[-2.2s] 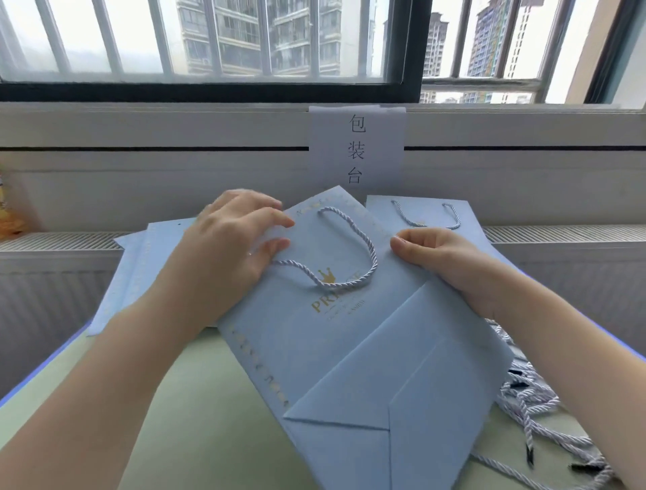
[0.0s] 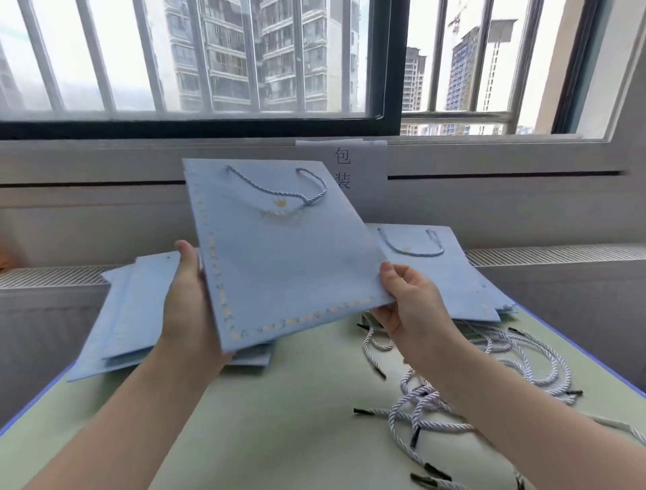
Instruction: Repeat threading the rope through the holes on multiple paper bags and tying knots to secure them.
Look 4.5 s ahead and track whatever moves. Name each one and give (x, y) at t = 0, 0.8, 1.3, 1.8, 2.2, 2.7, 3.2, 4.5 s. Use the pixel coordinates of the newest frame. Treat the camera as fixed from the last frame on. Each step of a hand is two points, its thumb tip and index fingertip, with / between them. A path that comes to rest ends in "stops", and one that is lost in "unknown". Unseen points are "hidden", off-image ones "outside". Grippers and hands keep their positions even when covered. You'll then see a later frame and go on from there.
light blue paper gift bag: (283, 248) (403, 245) (401, 263) stops
light blue paper gift bag: (151, 301) (151, 301) (151, 301) (193, 302) (188, 296) (235, 308) (320, 348) (396, 460)
silver twisted rope with black tips: (429, 422) (429, 422) (429, 422) (429, 423) (376, 340) (389, 328) hidden (415, 317)
left hand: (188, 238)/(245, 234) (273, 317)/(247, 296) (256, 310)/(236, 290) (267, 304)/(247, 296) (244, 306)/(228, 327) (304, 278)/(298, 298) (287, 273)/(283, 256) (299, 308)/(304, 316)
right hand: (376, 265)/(367, 269) (406, 271)/(401, 270) (417, 277)/(410, 286) (361, 432)/(371, 414) (340, 288)/(345, 296) (389, 269)/(374, 270) (373, 281)/(369, 281) (333, 311)/(314, 320)

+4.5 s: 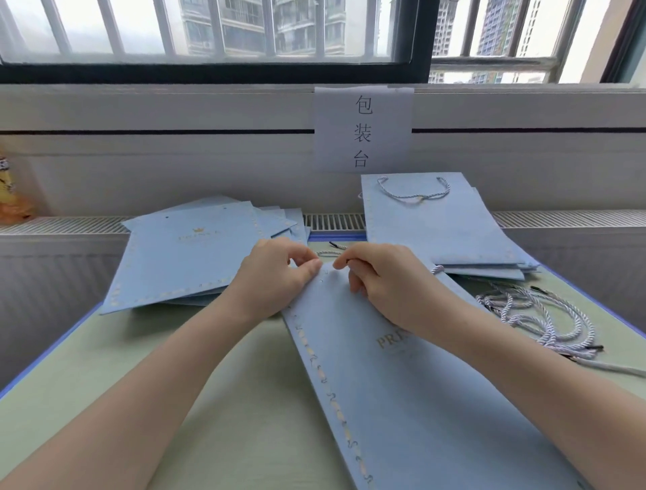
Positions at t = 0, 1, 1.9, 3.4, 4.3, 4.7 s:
light blue paper gift bag: (424, 384) (420, 371) (416, 383) (410, 396) (412, 403) (412, 403)
silver twisted rope with black tips: (436, 270) (429, 266) (427, 271) (375, 264) (378, 323) (378, 321)
left hand: (318, 256)/(323, 265) (297, 270)/(327, 267) (311, 283)/(333, 279) (318, 285)/(284, 304) (341, 266)/(338, 281) (344, 272)/(342, 284)
right hand: (353, 259)/(333, 268) (328, 267)/(317, 274) (319, 266)/(309, 253) (413, 215)/(386, 205) (370, 265)/(346, 269) (366, 257)/(345, 263)

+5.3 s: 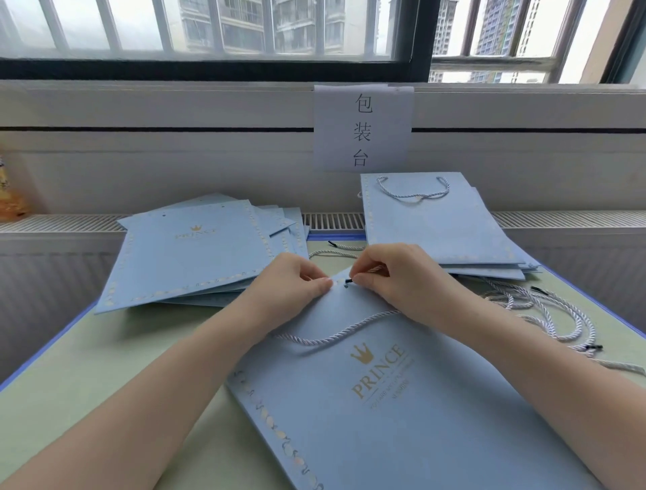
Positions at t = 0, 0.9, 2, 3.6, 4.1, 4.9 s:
light blue paper gift bag: (409, 404) (400, 406) (401, 401) hidden (291, 239) (313, 338)
silver twisted rope with black tips: (373, 317) (364, 324) (366, 263) hidden hidden hidden
left hand: (330, 278)/(335, 287) (325, 301)/(348, 290) (332, 291)/(311, 304) unknown
right hand: (355, 272)/(349, 276) (340, 273)/(339, 273) (379, 212)/(371, 214) unknown

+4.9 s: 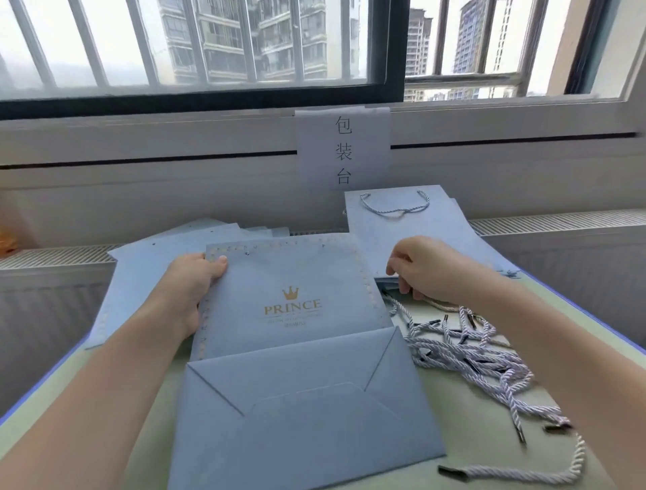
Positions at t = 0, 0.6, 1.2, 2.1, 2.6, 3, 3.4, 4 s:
light blue paper gift bag: (301, 359) (313, 354) (417, 419) (411, 425) (409, 429) (405, 427) (408, 422) (406, 421)
silver twisted rope with black tips: (404, 306) (403, 271) (372, 263) (400, 339) (400, 355) (410, 362) (413, 355) (412, 352)
left hand: (228, 262)/(241, 265) (233, 253)/(234, 241) (284, 292)/(298, 294) (327, 277)/(316, 277) (327, 313)/(319, 314) (316, 300)/(315, 309) (319, 285)/(321, 297) (315, 261)/(321, 308)
right hand: (393, 259)/(391, 277) (399, 230)/(383, 237) (368, 223)/(361, 212) (320, 287)/(318, 288) (330, 297)/(320, 302) (328, 315)/(331, 316) (327, 316)/(328, 295) (319, 311)/(319, 294)

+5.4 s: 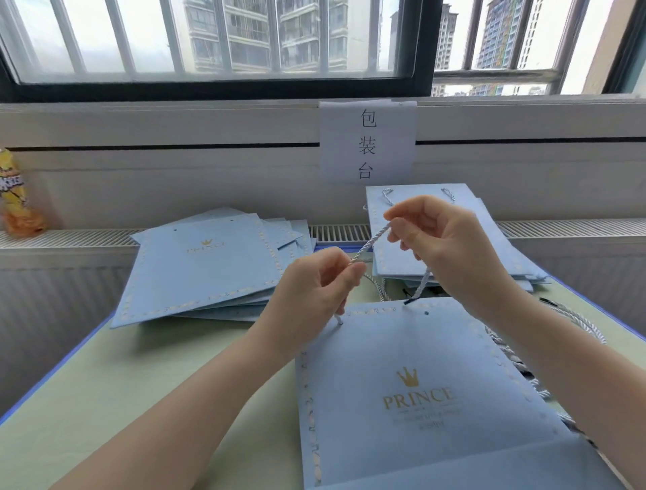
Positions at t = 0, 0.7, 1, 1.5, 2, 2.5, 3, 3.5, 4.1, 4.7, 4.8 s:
light blue paper gift bag: (429, 424) (387, 435) (388, 439) (382, 440) (380, 435) (380, 432) (381, 434) (377, 428) (377, 430) (378, 433) (377, 435)
silver twisted rope with black tips: (382, 232) (394, 272) (392, 321) (382, 339) (378, 351) (377, 349) (374, 361) (369, 364) (360, 358) (355, 369) (354, 369)
left hand: (364, 259)/(354, 287) (349, 301)/(349, 306) (367, 319)/(351, 318) (349, 307)/(337, 311) (347, 304)/(334, 308) (348, 303)/(333, 306) (357, 306)/(343, 312) (342, 294)/(335, 301) (328, 297)/(330, 298) (321, 272)/(344, 305) (321, 274)/(343, 305)
right hand: (391, 222)/(384, 219) (404, 244)/(384, 241) (378, 289)/(376, 286) (366, 300)/(362, 304) (369, 306)/(359, 307) (371, 300)/(364, 303) (359, 303)/(350, 304) (359, 301)/(365, 308) (341, 303)/(349, 290) (340, 291)/(339, 290) (342, 288)/(338, 287)

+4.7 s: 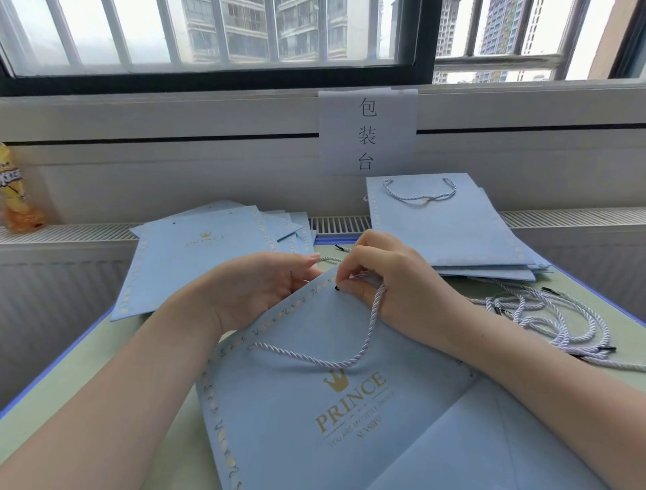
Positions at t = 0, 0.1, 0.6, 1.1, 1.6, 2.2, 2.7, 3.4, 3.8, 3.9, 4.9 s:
light blue paper gift bag: (378, 422) (377, 424) (380, 425) (394, 404) (384, 334) (387, 214) (359, 197) (316, 153) (336, 180) (340, 184) (445, 205)
silver twisted rope with black tips: hidden hidden hidden hidden hidden hidden hidden (404, 132) (371, 142) (365, 145) (449, 185)
silver twisted rope with black tips: (355, 359) (354, 359) (360, 370) (370, 289) (353, 263) (392, 174) hidden hidden hidden hidden hidden
left hand: (321, 263)/(344, 296) (321, 265)/(343, 295) (321, 291)/(338, 291) (331, 280)/(327, 286) (275, 208)/(284, 215) (378, 274)/(360, 217) (264, 262)/(298, 196) (312, 227)/(314, 204) (278, 218)/(281, 215) (283, 231)/(284, 228) (293, 264)/(267, 247)
right hand: (339, 281)/(339, 280) (341, 278)/(337, 278) (336, 289)/(332, 283) (394, 231)/(372, 225) (392, 251)/(369, 255) (454, 178)/(443, 170) (410, 190)/(383, 194) (355, 250)/(362, 254) (406, 222)/(392, 221) (413, 213)/(398, 216) (452, 238)/(444, 244)

